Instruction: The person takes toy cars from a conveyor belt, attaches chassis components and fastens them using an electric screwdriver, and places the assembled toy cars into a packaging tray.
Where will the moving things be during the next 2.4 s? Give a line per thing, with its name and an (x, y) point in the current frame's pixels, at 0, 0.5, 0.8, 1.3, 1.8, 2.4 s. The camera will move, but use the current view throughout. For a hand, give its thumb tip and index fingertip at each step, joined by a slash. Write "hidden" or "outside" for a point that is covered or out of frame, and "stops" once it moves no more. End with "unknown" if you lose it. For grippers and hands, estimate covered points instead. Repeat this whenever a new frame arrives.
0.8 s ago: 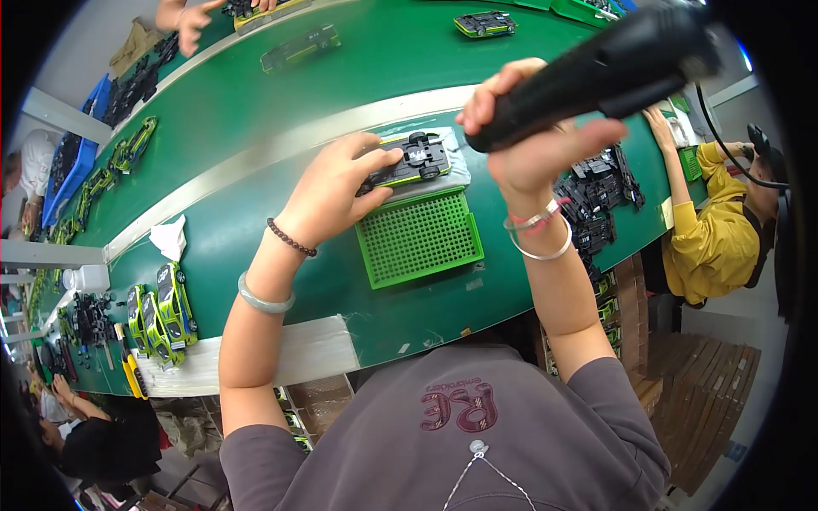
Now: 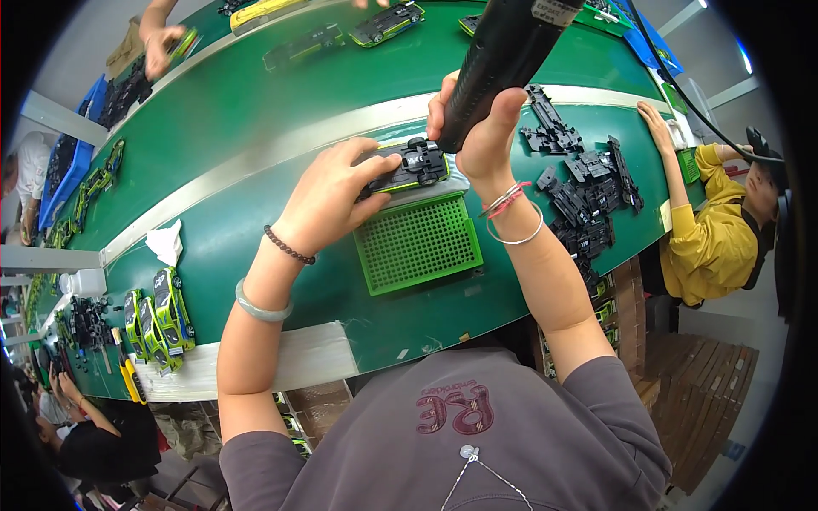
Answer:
black electric screwdriver: (505, 49) (502, 51) (610, 150) (573, 176) (560, 169) (416, 42)
right hand: (526, 92)/(442, 106) (526, 85)/(441, 108) (634, 221)/(506, 147) (596, 242)/(493, 187) (570, 242)/(474, 188) (494, 111)/(342, 102)

